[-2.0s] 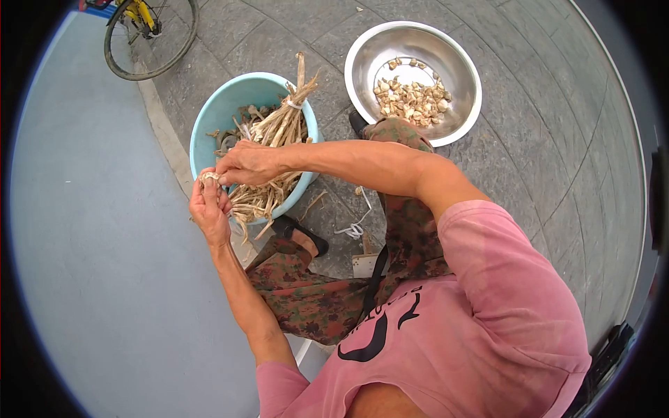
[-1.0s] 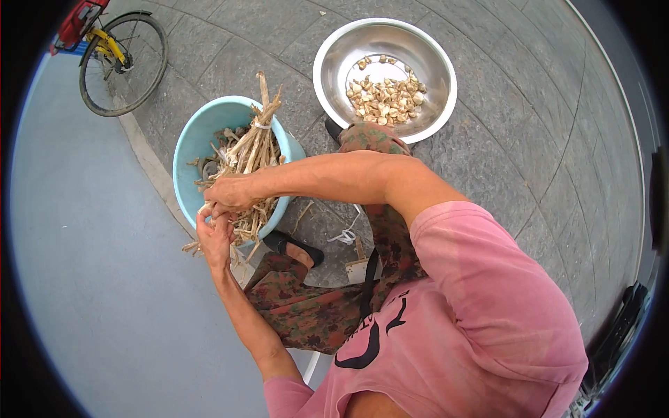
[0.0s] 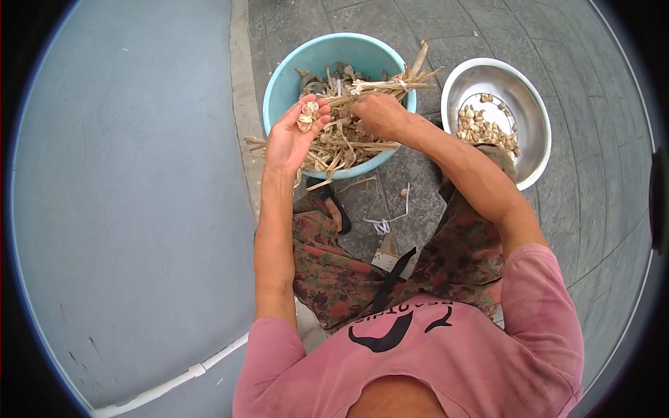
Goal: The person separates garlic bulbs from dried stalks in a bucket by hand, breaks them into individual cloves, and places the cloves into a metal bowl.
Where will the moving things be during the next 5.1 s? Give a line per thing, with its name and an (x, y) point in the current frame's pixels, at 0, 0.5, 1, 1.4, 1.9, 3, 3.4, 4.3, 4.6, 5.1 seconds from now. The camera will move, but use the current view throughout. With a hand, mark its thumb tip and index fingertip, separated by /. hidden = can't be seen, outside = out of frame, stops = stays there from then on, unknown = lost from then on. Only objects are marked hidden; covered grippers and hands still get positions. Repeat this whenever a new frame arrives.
tied bundle of dried garlic stalks: (380, 89) (380, 89) (380, 89) (380, 89) (380, 89) (380, 89) (380, 89) (352, 65) (358, 71) (354, 85)
garlic bulb: (307, 115) (338, 110) (344, 106) (341, 105) (342, 101) (353, 108) hidden hidden hidden hidden
left hand: (295, 103)/(314, 97) (328, 95)/(329, 82) (319, 101)/(321, 91) (330, 104)/(331, 105) (323, 103)/(323, 100) (327, 106)/(333, 109) (336, 129)/(340, 128) (317, 123)/(316, 110) (300, 106)/(294, 93) (310, 110)/(297, 94)
right hand: (360, 117)/(363, 115) (342, 82)/(318, 96) (348, 84)/(328, 94) (342, 86)/(329, 96) (336, 105)/(338, 103) (342, 112)/(338, 106) (453, 97)/(445, 95) (370, 82)/(359, 70) (359, 82)/(356, 86) (355, 107)/(353, 100)

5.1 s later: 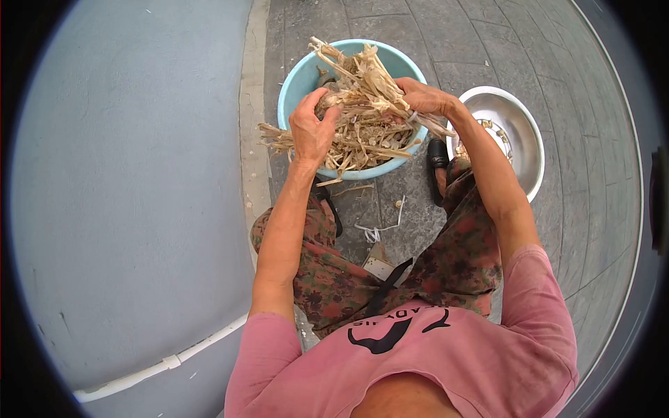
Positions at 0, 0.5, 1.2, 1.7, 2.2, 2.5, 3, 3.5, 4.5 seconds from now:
garlic bulb: (327, 102) (332, 95) (334, 106) (326, 111) (320, 107) (315, 103) (332, 100) (340, 100) (351, 108)
left hand: (337, 107)/(325, 90) (332, 108)/(335, 107) (334, 112)/(331, 99) (318, 103)/(328, 101) (334, 107)/(332, 99) (331, 105)/(327, 96) (338, 102)/(336, 97) (342, 103)/(339, 102) (350, 107)/(350, 101)
right hand: (382, 112)/(377, 105) (359, 98)/(346, 85) (348, 110)/(348, 108) (349, 103)/(349, 102) (352, 95)/(347, 92) (347, 98)/(337, 83) (353, 98)/(344, 103) (356, 100)/(353, 100) (361, 98)/(352, 100)

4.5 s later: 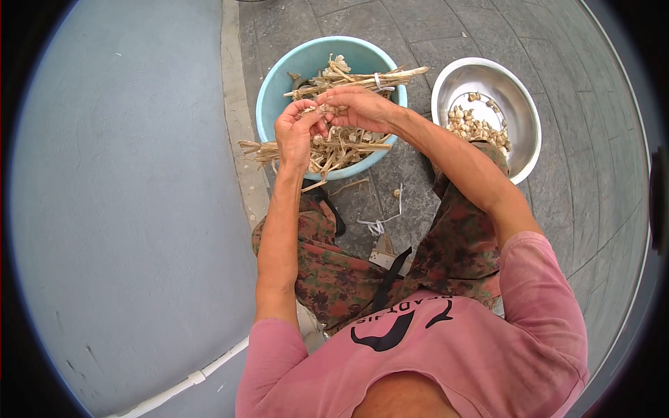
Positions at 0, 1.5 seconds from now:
left hand: (318, 109)/(317, 103) (345, 136)/(340, 124)
right hand: (327, 99)/(319, 102) (458, 95)/(466, 96)

